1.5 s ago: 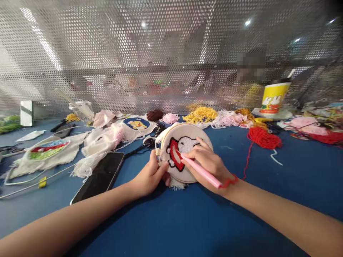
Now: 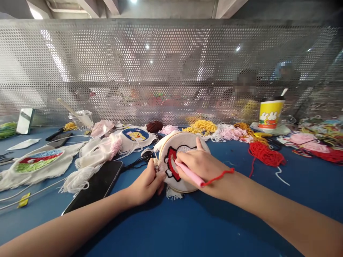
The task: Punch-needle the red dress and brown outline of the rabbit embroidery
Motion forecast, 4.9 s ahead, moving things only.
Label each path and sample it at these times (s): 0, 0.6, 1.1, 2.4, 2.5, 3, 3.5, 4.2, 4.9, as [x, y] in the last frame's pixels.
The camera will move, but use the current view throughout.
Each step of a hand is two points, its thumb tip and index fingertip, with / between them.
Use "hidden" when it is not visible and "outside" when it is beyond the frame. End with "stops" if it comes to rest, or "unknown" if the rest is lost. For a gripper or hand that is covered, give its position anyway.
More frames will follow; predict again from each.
pink punch needle: [190, 173] [186, 180] [205, 166] [207, 165] [209, 162] [204, 168] [195, 166] [192, 171] [208, 157]
right hand: [178, 165]/[182, 171] [174, 162]/[178, 166] [181, 161]/[188, 164] [185, 157]/[191, 161] [185, 157]/[191, 160] [185, 160]/[187, 162] [182, 162]/[180, 165] [178, 159]/[177, 163] [186, 154]/[188, 157]

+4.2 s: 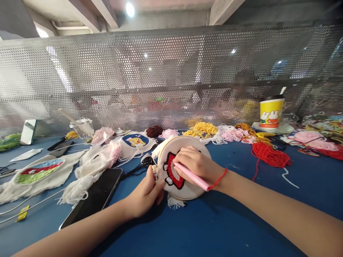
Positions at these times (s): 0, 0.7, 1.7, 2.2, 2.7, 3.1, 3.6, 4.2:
embroidery hoop with rabbit design: [184, 168] [184, 168] [187, 172] [169, 169] [160, 174] [158, 175] stops
pink punch needle: [192, 176] [207, 162] [195, 171] [197, 174] [204, 182] [213, 185] [226, 181] [209, 194]
left hand: [165, 179]/[162, 181] [166, 177]/[163, 177] [166, 178]/[166, 176] [150, 153]/[149, 154] [148, 152]/[150, 152] [148, 154]/[142, 156] [148, 154]/[140, 157] [149, 155]/[143, 159]
right hand: [177, 165]/[177, 168] [185, 160]/[187, 162] [176, 165]/[182, 166] [174, 162]/[179, 163] [178, 165]/[177, 168] [181, 169]/[183, 173] [186, 168]/[190, 170] [179, 169]/[182, 177]

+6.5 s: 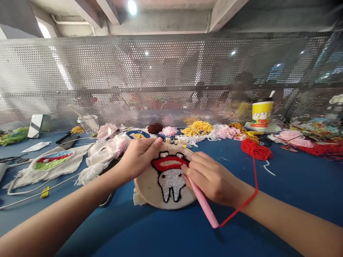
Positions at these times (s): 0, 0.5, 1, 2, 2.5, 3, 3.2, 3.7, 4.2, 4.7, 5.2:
embroidery hoop with rabbit design: [167, 177] [181, 189] [167, 199] [168, 201] [167, 203] [166, 204] [166, 204] [171, 201] [176, 185] [171, 182] [171, 183]
pink punch needle: [202, 201] [214, 201] [221, 213] [255, 217] [248, 240] [240, 241] [229, 242] [240, 236] [219, 205] [221, 222] [254, 222]
left hand: [161, 140]/[160, 154] [165, 195]/[163, 175] [147, 174]/[150, 164] [153, 183]/[152, 166] [154, 185]/[151, 164] [154, 188]/[153, 165] [154, 189]/[154, 167] [158, 183]/[157, 164] [166, 200]/[161, 173] [157, 193]/[151, 164] [159, 192]/[155, 165]
right hand: [187, 173]/[189, 179] [200, 181]/[199, 181] [192, 203]/[193, 199] [212, 199]/[216, 206] [210, 206]/[206, 214] [202, 205]/[200, 214] [200, 204]/[202, 213] [203, 202]/[203, 210] [196, 192]/[193, 191] [197, 199]/[194, 200] [210, 197]/[211, 205]

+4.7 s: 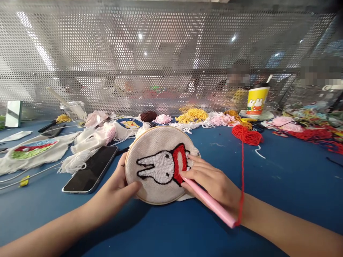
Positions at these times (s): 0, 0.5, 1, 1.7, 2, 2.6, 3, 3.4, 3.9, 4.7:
pink punch needle: [209, 201] [243, 198] [229, 201] [204, 195] [234, 189] [232, 194] [221, 204] [205, 200] [195, 187] [228, 174]
left hand: [143, 176]/[139, 148] [145, 175]/[142, 148] [144, 176]/[141, 149] [142, 180]/[143, 151] [144, 175]/[141, 149] [142, 174]/[141, 149] [141, 179]/[142, 150] [142, 180]/[150, 151] [148, 177]/[143, 149] [147, 171]/[139, 146]
right hand: [185, 181]/[183, 182] [198, 178]/[199, 185] [197, 176]/[194, 185] [182, 178]/[184, 181] [195, 173]/[198, 178] [196, 174]/[198, 178] [193, 175]/[193, 185] [184, 173]/[184, 179] [180, 173]/[179, 178] [194, 166]/[198, 173]

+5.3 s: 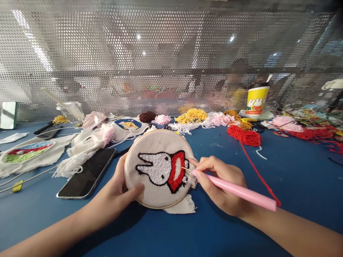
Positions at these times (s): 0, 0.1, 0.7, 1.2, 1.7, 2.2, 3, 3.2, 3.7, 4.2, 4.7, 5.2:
pink punch needle: [235, 190] [231, 191] [203, 206] [212, 198] [259, 187] [235, 204] [225, 197] [223, 200] [223, 209] [208, 192] [252, 204] [269, 215]
left hand: [144, 176]/[137, 149] [145, 178]/[137, 149] [143, 191]/[137, 149] [144, 185]/[136, 148] [145, 179]/[138, 148] [143, 182]/[139, 148] [144, 187]/[140, 151] [144, 184]/[140, 151] [144, 193]/[143, 153] [145, 189]/[145, 151] [146, 176]/[142, 150] [143, 182]/[142, 154]
right hand: [198, 173]/[198, 177] [197, 173]/[196, 177] [188, 179]/[182, 182] [186, 178]/[188, 182] [206, 173]/[207, 177] [196, 174]/[197, 180] [192, 178]/[190, 178] [195, 178]/[190, 177] [188, 184]/[196, 192] [188, 179]/[189, 178] [212, 177]/[211, 185] [223, 184]/[225, 197]

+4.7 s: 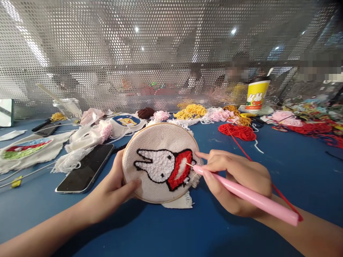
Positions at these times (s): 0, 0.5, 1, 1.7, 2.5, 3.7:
embroidery hoop with rabbit design: [160, 163] [161, 164] [160, 164] [157, 165] [145, 166] [141, 166]
pink punch needle: [245, 194] [261, 204] [258, 202] [215, 176] [178, 157] [178, 157]
left hand: [142, 170]/[138, 145] [139, 175]/[139, 149] [140, 180]/[137, 147] [143, 180]/[137, 147] [133, 169]/[123, 151] [197, 121]/[198, 133]
right hand: [207, 169]/[205, 177] [217, 176]/[219, 188] [210, 172]/[212, 180] [188, 167]/[187, 166] [212, 146]/[213, 146] unknown

